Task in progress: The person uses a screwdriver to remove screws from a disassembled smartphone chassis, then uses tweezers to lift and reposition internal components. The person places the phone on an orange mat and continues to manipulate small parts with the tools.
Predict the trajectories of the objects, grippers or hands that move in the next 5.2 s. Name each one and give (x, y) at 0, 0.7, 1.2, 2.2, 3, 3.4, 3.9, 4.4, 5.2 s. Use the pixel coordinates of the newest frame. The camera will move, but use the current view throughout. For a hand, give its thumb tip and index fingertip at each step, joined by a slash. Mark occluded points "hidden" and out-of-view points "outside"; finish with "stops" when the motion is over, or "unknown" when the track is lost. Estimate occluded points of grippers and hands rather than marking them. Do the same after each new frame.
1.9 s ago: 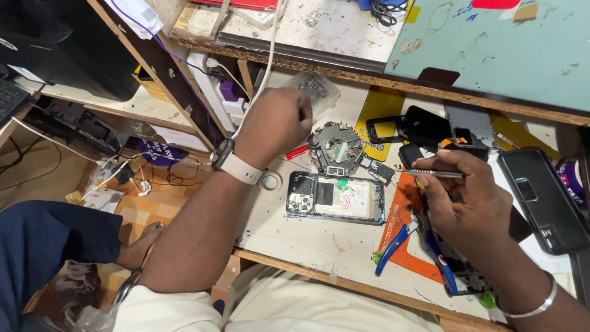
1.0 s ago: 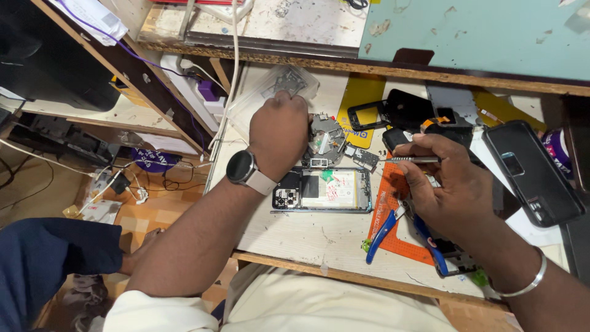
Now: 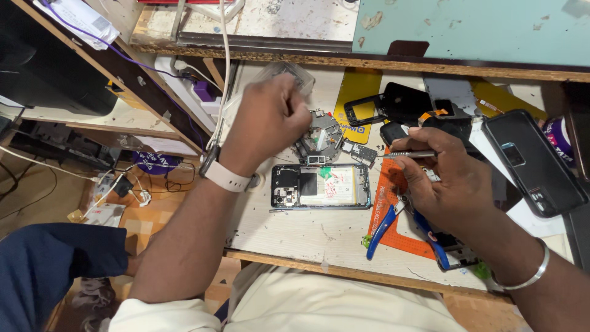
silver precision screwdriver: (408, 154) (437, 148) (439, 149) (408, 174) (406, 176) (405, 182) (391, 177) (396, 173) (397, 167)
left hand: (298, 104)/(295, 106) (370, 159)/(378, 120) (374, 162)/(382, 121) (316, 199)/(307, 181) (311, 194)/(304, 178) (312, 195)/(305, 178) (313, 191)/(310, 173) stops
right hand: (401, 161)/(418, 132) (432, 149)/(456, 125) (434, 151)/(459, 124) (401, 179)/(411, 147) (396, 182)/(406, 151) (390, 193)/(401, 163) (381, 192)/(373, 163) (384, 191)/(385, 157) (381, 190)/(386, 159)

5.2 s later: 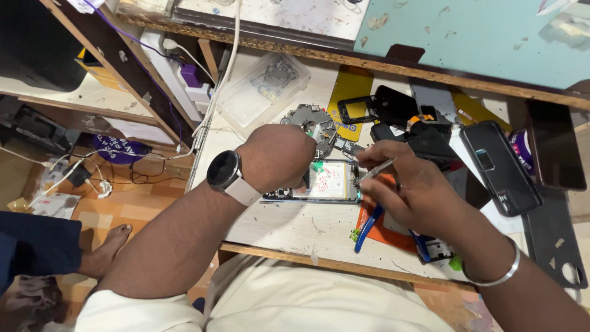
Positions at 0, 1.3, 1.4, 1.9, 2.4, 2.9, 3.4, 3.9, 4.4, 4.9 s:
silver precision screwdriver: (381, 167) (414, 149) (408, 150) (393, 156) (392, 157) stops
left hand: (296, 188)/(291, 167) (290, 96)/(292, 92) (296, 99)/(301, 94) (293, 109)/(298, 103) (293, 107)/(299, 100) (302, 97)/(297, 97) (300, 117)/(310, 111) (296, 117)/(308, 91) (283, 116)/(304, 85) (286, 107)/(307, 86)
right hand: (364, 188)/(370, 158) (391, 155)/(421, 130) (388, 156)/(416, 131) (377, 165)/(398, 134) (376, 165)/(397, 134) (375, 166)/(396, 135) stops

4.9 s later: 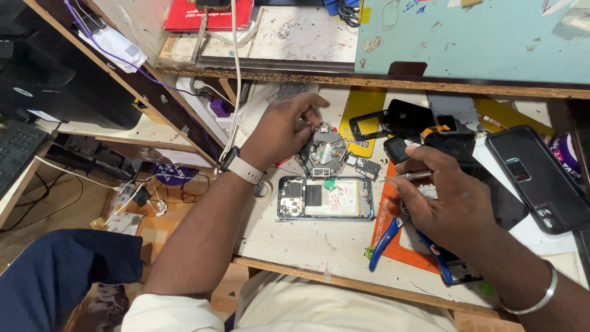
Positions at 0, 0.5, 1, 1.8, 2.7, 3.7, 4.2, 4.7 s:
silver precision screwdriver: (416, 174) (415, 175) (436, 180) (426, 180) (407, 202) (393, 214) (395, 210) (390, 210)
open smartphone chassis with white battery: (325, 198) (325, 198) (325, 198) (325, 198) (336, 208) (344, 210) (345, 206) (345, 205)
left hand: (307, 127)/(325, 106) (312, 113)/(316, 96) (355, 147)/(363, 123) (366, 159)/(379, 131) (352, 216)/(360, 207) (355, 204)/(348, 205) (352, 209)/(337, 204) (338, 211)/(341, 205)
right hand: (395, 184)/(414, 150) (394, 184)/(415, 150) (431, 189)/(460, 164) (423, 190)/(447, 164) (396, 211)/(405, 176) (381, 232)/(380, 201) (390, 228)/(384, 198) (388, 225)/(377, 195)

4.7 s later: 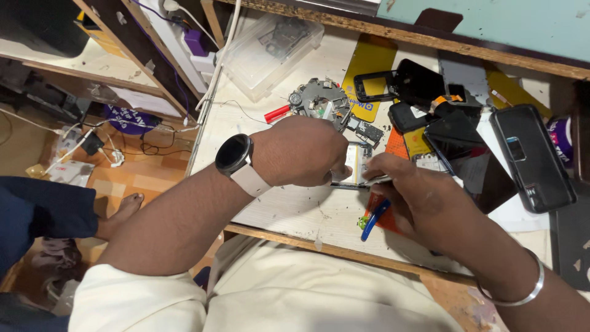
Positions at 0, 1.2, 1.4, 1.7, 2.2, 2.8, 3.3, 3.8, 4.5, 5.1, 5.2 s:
silver precision screwdriver: (382, 179) (464, 130) (461, 121) (422, 141) (414, 140) (406, 133) (406, 134) (411, 133) (436, 146) stops
open smartphone chassis with white battery: (336, 171) (322, 164) (322, 164) (322, 164) (322, 164) (322, 164) (322, 164) (322, 164) (323, 161) (304, 95) (306, 98)
round magnet with small metal parts: (320, 101) hidden hidden (331, 108) (330, 107) (308, 52) (315, 1) outside outside stops
orange mat: (387, 196) (387, 196) (387, 196) (387, 196) (387, 196) (387, 196) (387, 196) (387, 196) (387, 196) (395, 189) (402, 189)
blue-handled cutting pliers: (375, 218) (375, 218) (375, 218) (375, 218) (375, 218) (375, 218) (375, 218) (375, 218) (375, 218) (402, 220) (415, 226)
left hand: (324, 176)/(327, 170) (347, 136)/(341, 116) (331, 166)/(349, 114) (328, 136)/(323, 77) (324, 132)/(320, 71) (318, 76)/(278, 1) unknown
right hand: (377, 194)/(372, 163) (407, 138)/(430, 124) (405, 138)/(419, 129) (390, 146)/(403, 132) (389, 152)/(404, 139) (379, 161)/(390, 141) (374, 160)/(383, 140) (376, 153)/(385, 138) (422, 129)/(437, 121) (411, 211)/(393, 194) (422, 214)/(405, 199)

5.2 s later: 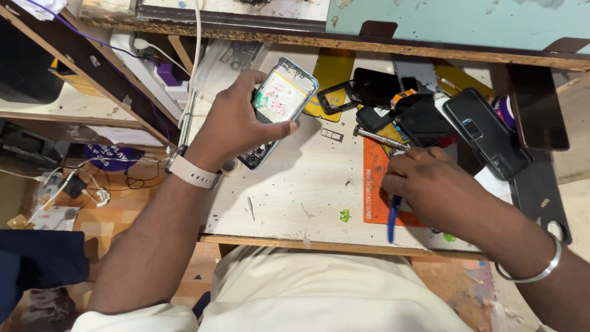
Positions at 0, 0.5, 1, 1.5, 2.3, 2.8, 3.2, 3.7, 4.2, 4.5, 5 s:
open smartphone chassis with white battery: (277, 111) (283, 111) (283, 107) (269, 93) (264, 87) (282, 113) (313, 186) (306, 167) (300, 168) (296, 174) (296, 176)
orange mat: (380, 182) (384, 181) (417, 164) (390, 162) (314, 188) (300, 197) (304, 206) (291, 193) (280, 186) stops
blue-handled cutting pliers: (395, 212) (416, 208) stops
left hand: (294, 129)/(266, 79) (300, 132)/(274, 81) (306, 123)/(275, 73) (291, 107)/(253, 60) (291, 99)/(252, 58) (299, 141)/(280, 86) (307, 214)/(327, 162) (309, 194)/(315, 136) (296, 202)/(302, 150) (284, 209)/(301, 158) (284, 210)/(301, 160)
right hand: (405, 204)/(387, 192) (375, 229)/(387, 199) (449, 154)/(448, 137) (417, 120)/(410, 99) (309, 172)/(308, 145) (329, 187)/(341, 158) (358, 232)/(371, 186) (345, 200)/(340, 135) (414, 127)/(429, 105) (422, 153)/(428, 141) (432, 199)/(424, 179)

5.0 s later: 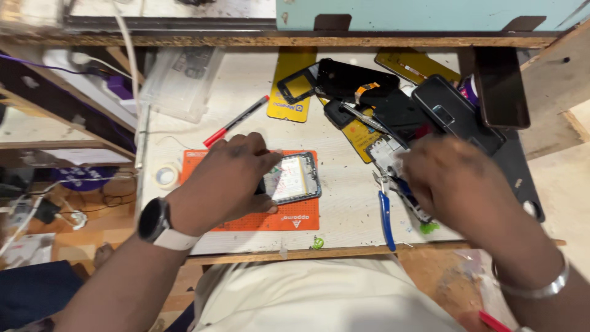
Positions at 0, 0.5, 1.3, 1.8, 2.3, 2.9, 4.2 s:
silver precision screwdriver: (369, 122) (356, 107) (351, 216) (343, 219) (337, 217) (339, 205) (342, 180)
open smartphone chassis with white battery: (275, 180) (285, 175) (291, 180) (293, 177) (293, 177) (296, 176) (297, 174)
left hand: (269, 210)/(279, 158) (282, 204)/(287, 149) (319, 204)/(315, 155) (321, 201)/(319, 151) (319, 199)/(316, 153) (323, 197)/(320, 151) (325, 197)/(313, 155)
right hand: (409, 180)/(400, 163) (368, 120)/(376, 108) (342, 212)/(355, 205) (337, 208)/(348, 203) (333, 205)/(344, 209) (333, 193)/(341, 187) (337, 172)/(345, 165)

